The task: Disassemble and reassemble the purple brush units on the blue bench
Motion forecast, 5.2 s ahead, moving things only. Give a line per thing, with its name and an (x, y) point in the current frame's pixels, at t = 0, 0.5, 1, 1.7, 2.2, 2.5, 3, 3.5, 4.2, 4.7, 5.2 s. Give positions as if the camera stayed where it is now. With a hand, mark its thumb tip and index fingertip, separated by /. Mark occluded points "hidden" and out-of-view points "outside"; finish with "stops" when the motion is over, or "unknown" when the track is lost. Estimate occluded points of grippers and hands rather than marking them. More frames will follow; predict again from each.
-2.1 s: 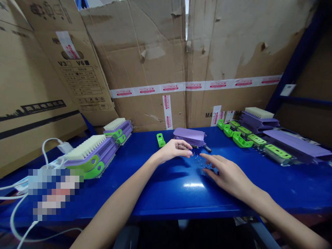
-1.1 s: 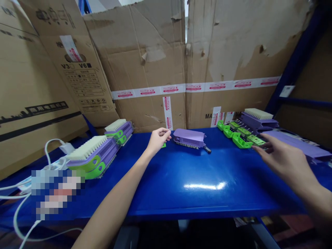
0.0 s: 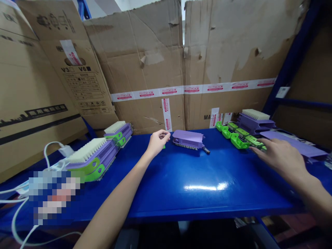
clear plastic comb insert: (252, 143) (256, 149) stops
green plastic cover: (163, 145) (166, 148) (190, 169) (248, 160) (252, 153) (253, 154) stops
purple brush body: (187, 139) (187, 139) (187, 139) (187, 139) (187, 139) (187, 139) (179, 138) (183, 135) (178, 146) stops
left hand: (171, 134)/(170, 136) (174, 147)/(170, 150) (179, 145)/(179, 144) (175, 144)/(175, 143) (173, 144)/(173, 143) (172, 146)/(173, 143) (172, 146)/(172, 137) (175, 139)/(166, 125) (174, 134)/(171, 136) (175, 135)/(174, 139) (176, 137)/(173, 138)
right hand: (251, 145)/(258, 143) (217, 156)/(216, 150) (189, 183)/(195, 180) (249, 162)/(252, 162) (252, 156)/(256, 154) (223, 143)/(227, 140) (181, 145)/(182, 133) (183, 135)/(181, 131) (180, 136)/(182, 130) (180, 140)/(180, 130) (181, 141)/(179, 130)

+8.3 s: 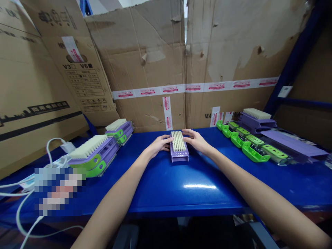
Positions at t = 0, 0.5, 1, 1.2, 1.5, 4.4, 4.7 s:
purple brush body: (179, 146) (179, 147) (179, 146) (180, 146) (181, 146) (285, 132) (286, 132)
left hand: (175, 138)/(174, 137) (175, 138)/(174, 137) (175, 138)/(174, 137) (175, 137)/(175, 137) (175, 136)/(175, 138) (173, 143)/(172, 144) (173, 143)/(172, 144)
right hand: (183, 139)/(180, 131) (183, 139)/(180, 131) (184, 139)/(181, 131) (185, 139)/(181, 131) (183, 135)/(181, 132) (277, 137)/(289, 123) (278, 136)/(289, 122)

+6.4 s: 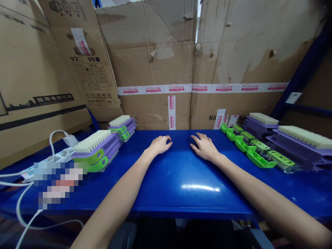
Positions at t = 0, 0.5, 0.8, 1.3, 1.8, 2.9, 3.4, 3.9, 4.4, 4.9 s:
purple and green brush unit: (121, 124) (121, 124) (121, 124) (129, 122) (140, 119) (180, 142) (171, 138) stops
small dark screwdriver: (207, 147) (207, 147) (207, 147) (207, 147) (207, 147) (207, 147) (207, 147) (207, 147) (207, 141) (206, 136)
white and green roller insert: hidden hidden hidden hidden hidden (193, 139) (182, 138) stops
left hand: (172, 143)/(171, 141) (153, 127)/(150, 125) (134, 120)/(127, 115) (132, 125)/(124, 116) (142, 123)/(143, 113) (174, 144)/(182, 137) (166, 144)/(172, 131) (170, 146)/(171, 129) (174, 147)/(170, 132) (175, 143)/(170, 132)
right hand: (192, 144)/(192, 136) (195, 145)/(195, 138) (195, 145)/(195, 138) (195, 145)/(194, 138) (204, 142)/(204, 138) (190, 144)/(189, 129) (194, 139)/(195, 129) (193, 143)/(195, 131) (207, 138)/(208, 134) (210, 140)/(206, 134)

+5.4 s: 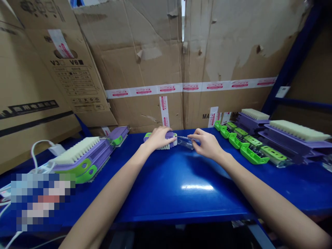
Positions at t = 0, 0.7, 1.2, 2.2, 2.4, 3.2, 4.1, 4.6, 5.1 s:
small dark screwdriver: (189, 138) (189, 139) (189, 140) (187, 144) (186, 144) (196, 137) (198, 140) hidden hidden
white and green roller insert: (175, 140) (176, 140) (176, 141) (176, 141) (176, 141) (176, 141) (177, 140) (180, 136) (181, 134)
right hand: (193, 141)/(187, 137) (191, 141)/(186, 138) (190, 143)/(185, 137) (186, 151)/(184, 136) (186, 153)/(183, 136) (197, 140)/(197, 128) (198, 140)/(198, 133) (182, 143)/(182, 129) (183, 138)/(183, 125)

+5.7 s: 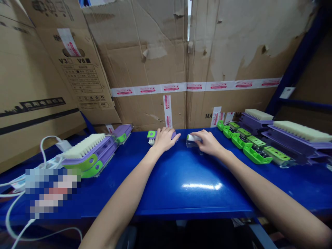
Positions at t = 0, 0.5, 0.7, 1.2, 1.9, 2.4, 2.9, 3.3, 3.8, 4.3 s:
purple and green brush unit: (162, 138) (162, 137) (162, 137) (162, 137) (162, 137) (162, 135) (170, 131) stops
clear plastic cap: (191, 144) (191, 144) (191, 144) (192, 144) (193, 145) (193, 145) (187, 152) (192, 149) (164, 155) hidden
white and green roller insert: (193, 138) (192, 140) (193, 140) (193, 141) (194, 143) (194, 143) (187, 149) (191, 147) (165, 152) (141, 134)
left hand: (179, 134)/(175, 134) (179, 134)/(174, 133) (179, 135)/(174, 133) (180, 138)/(173, 130) (179, 137)/(173, 129) (176, 134)/(168, 131) (182, 138)/(178, 133) (191, 151)/(189, 147) (164, 158)/(161, 152) (141, 138)/(137, 134)
right hand: (197, 141)/(190, 135) (195, 141)/(190, 138) (192, 143)/(189, 138) (192, 144)/(187, 135) (191, 145)/(188, 134) (191, 144)/(190, 135) (184, 148)/(183, 138) (194, 140)/(191, 133) stops

